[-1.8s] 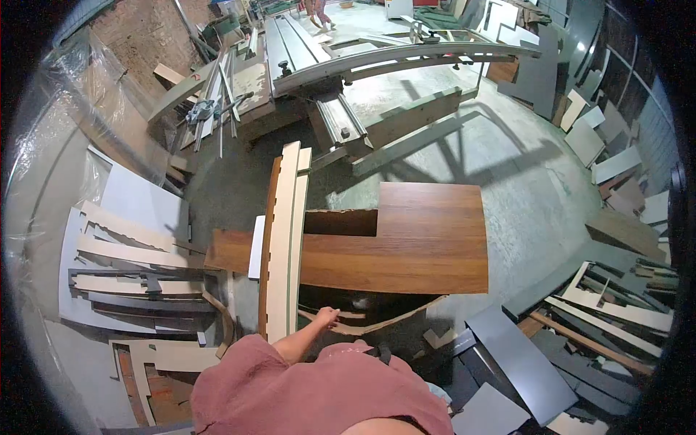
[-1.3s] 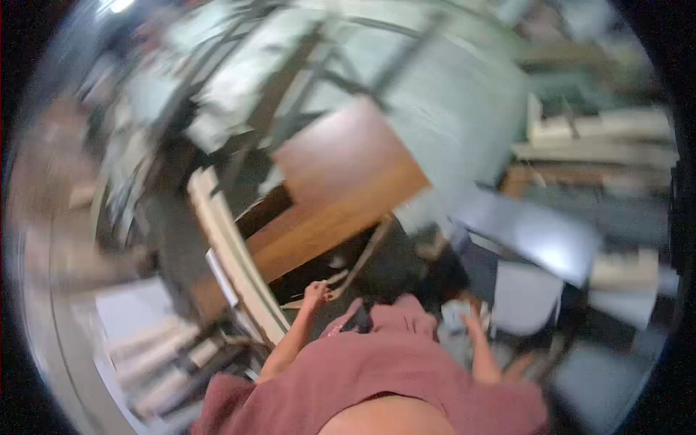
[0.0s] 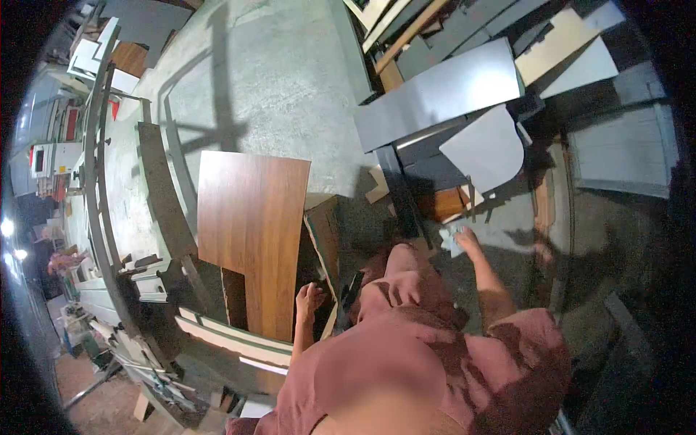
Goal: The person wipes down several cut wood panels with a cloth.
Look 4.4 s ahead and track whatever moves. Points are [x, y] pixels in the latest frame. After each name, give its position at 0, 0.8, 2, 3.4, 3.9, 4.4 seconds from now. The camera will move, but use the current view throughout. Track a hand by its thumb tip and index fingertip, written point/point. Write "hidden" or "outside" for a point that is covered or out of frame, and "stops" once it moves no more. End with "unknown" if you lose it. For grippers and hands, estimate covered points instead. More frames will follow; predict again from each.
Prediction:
light blue-grey cloth: [451, 240] [441, 244] [485, 139] [192, 292] [233, 248] [233, 359]
white panel with rounded corner: [486, 149] [486, 149] [485, 155] [232, 331] [228, 347] [204, 361]
left hand: [311, 283]/[314, 283] [294, 276]/[298, 280] [323, 249]/[328, 254] [232, 338]/[235, 330] [222, 372]/[227, 367] [225, 372]/[226, 369]
right hand: [454, 233]/[460, 226] [444, 233]/[447, 235] [470, 136]/[472, 136] [180, 287]/[180, 275] [228, 273]/[225, 261] [250, 382]/[234, 381]

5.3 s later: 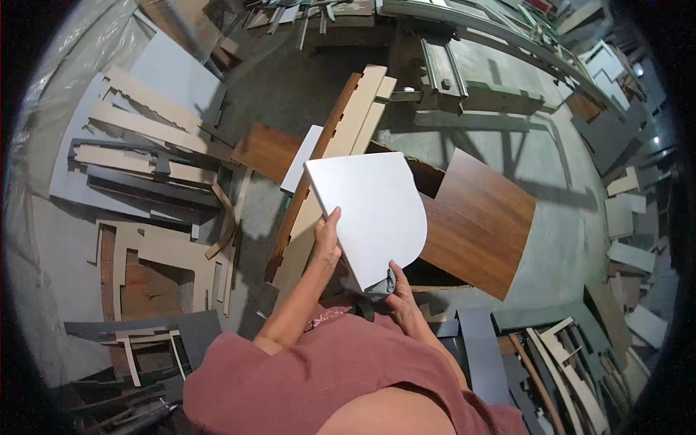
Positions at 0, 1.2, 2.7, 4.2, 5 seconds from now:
light blue-grey cloth: [382, 287] [378, 229] [409, 390] [476, 422] [582, 364]
white panel with rounded corner: [370, 212] [335, 180] [363, 198] stops
long dark grey panel: [484, 353] [484, 353] [484, 353] [583, 389] [595, 335]
left hand: [339, 209]/[341, 206] [315, 209]/[327, 209] [468, 275]/[457, 277] [455, 289]/[444, 283] [574, 304]/[587, 278]
right hand: [392, 262]/[380, 261] [370, 209]/[370, 210] [423, 395]/[417, 395] outside [598, 360]/[593, 367]

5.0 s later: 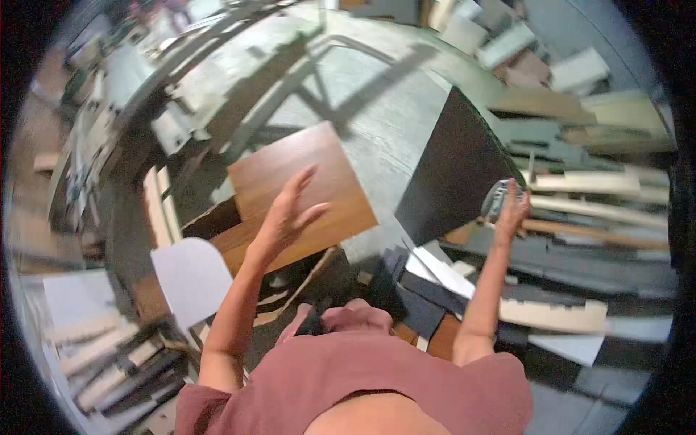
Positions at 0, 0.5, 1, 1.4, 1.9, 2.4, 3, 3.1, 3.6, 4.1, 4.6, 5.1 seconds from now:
light blue-grey cloth: [499, 202] [351, 75] [62, 270] [44, 281] [37, 273] hidden [47, 244] [73, 232] [232, 220] [118, 321] [336, 234] [164, 210]
long dark grey panel: [455, 174] [337, 152] [196, 257] [154, 278] [141, 284] [139, 265] [127, 289] [122, 280] [129, 276] [133, 266] [134, 277] [133, 293]
left hand: [326, 208]/[312, 168] [141, 216]/[156, 157] [60, 348]/[78, 343] unknown
right hand: [514, 179]/[522, 187] [298, 29]/[324, 8] [29, 283]/[39, 227] unknown

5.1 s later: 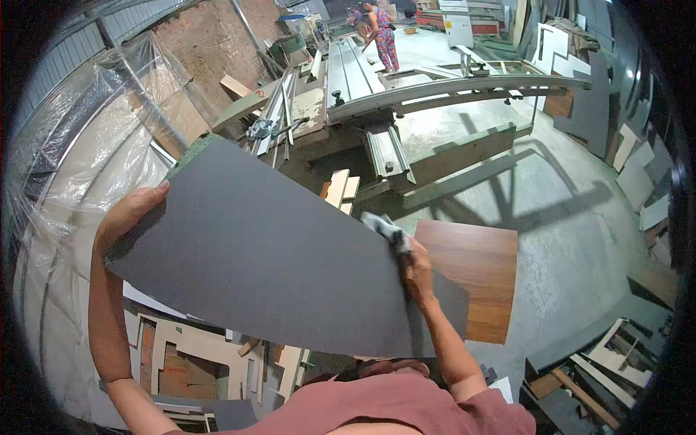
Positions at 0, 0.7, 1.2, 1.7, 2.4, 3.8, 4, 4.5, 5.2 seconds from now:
light blue-grey cloth: [388, 233] [439, 360] [414, 362] [461, 351] [468, 289] hidden [383, 342] [361, 271] [476, 269]
long dark grey panel: [277, 256] [287, 251] [293, 251] [279, 289] [283, 276] [350, 271] [347, 275] [332, 284] [342, 289]
left hand: [163, 182]/[174, 203] [169, 166]/[178, 186] [173, 179]/[186, 168] [145, 268]/[170, 233] [168, 257]/[171, 251] [177, 232]/[197, 238] [178, 238]/[197, 244] [174, 244]/[187, 251] [169, 253]/[188, 261]
right hand: [407, 259]/[407, 241] [445, 351]/[442, 350] [422, 341]/[403, 346] [458, 329]/[453, 332] [489, 254]/[478, 271] [432, 304]/[425, 301] [420, 315]/[413, 318] [354, 338]/[348, 329] [460, 257]/[461, 257]

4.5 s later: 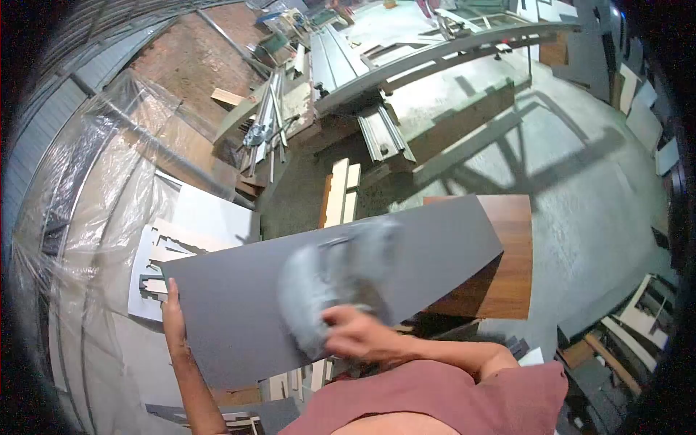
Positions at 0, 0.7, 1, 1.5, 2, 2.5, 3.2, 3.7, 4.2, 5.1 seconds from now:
light blue-grey cloth: [335, 277] [485, 244] [478, 213] [503, 273] [444, 318] [418, 296] [390, 273] [412, 293] [419, 294] [404, 259]
white panel with rounded corner: [324, 233] [324, 233] [324, 233] [324, 233] [324, 233] [324, 233] [324, 233] [295, 277] [294, 269] [226, 251]
long dark grey panel: [321, 288] [330, 294] [331, 304] [339, 309] [339, 322] [355, 342] [343, 306] [374, 308] [383, 299] [371, 281]
left hand: [169, 279]/[185, 280] [166, 288]/[186, 289] [170, 301]/[190, 305] [182, 323]/[195, 322] [214, 331]/[230, 340] [252, 399]/[263, 405] [290, 387]/[303, 390] [298, 307]/[307, 310] [292, 290]/[301, 288] [220, 321]/[228, 319]
right hand: [334, 344]/[329, 335] [465, 235]/[468, 234] [452, 202]/[454, 200] [486, 260]/[486, 263] [449, 287]/[441, 289] [396, 304]/[399, 310] [381, 253]/[381, 259] [406, 268]/[407, 272] [416, 268]/[417, 271] [394, 238]/[400, 245]

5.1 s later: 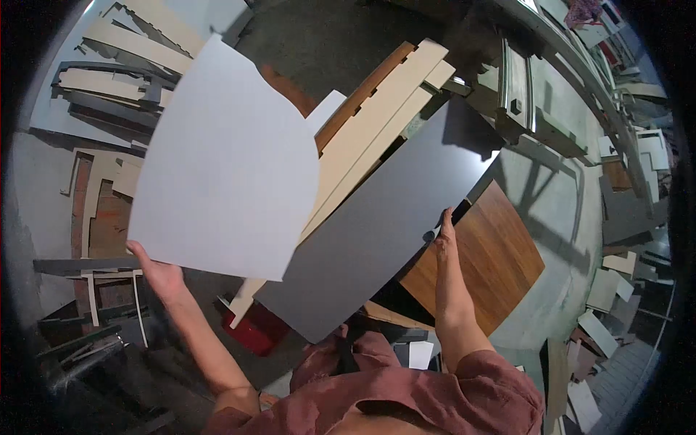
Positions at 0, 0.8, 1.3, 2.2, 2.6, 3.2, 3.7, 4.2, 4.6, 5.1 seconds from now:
light blue-grey cloth: [437, 232] [455, 226] [385, 322] [426, 391] [427, 399] [386, 416] [351, 409] [353, 401] [393, 370] [421, 329]
white panel with rounded corner: [226, 169] [345, 182] [347, 181] [361, 192] stops
long dark grey panel: [381, 223] [407, 205] stops
left hand: [128, 244]/[142, 224] [270, 204]/[281, 195] [263, 196]/[283, 193] unknown
right hand: [450, 207]/[439, 208] [485, 214]/[475, 222] [406, 318]/[407, 322] [428, 391]/[428, 391] [424, 408]/[422, 406] [383, 423]/[382, 422] [346, 414]/[339, 414] [351, 403]/[348, 403] [383, 381]/[386, 379] [416, 338]/[419, 337]

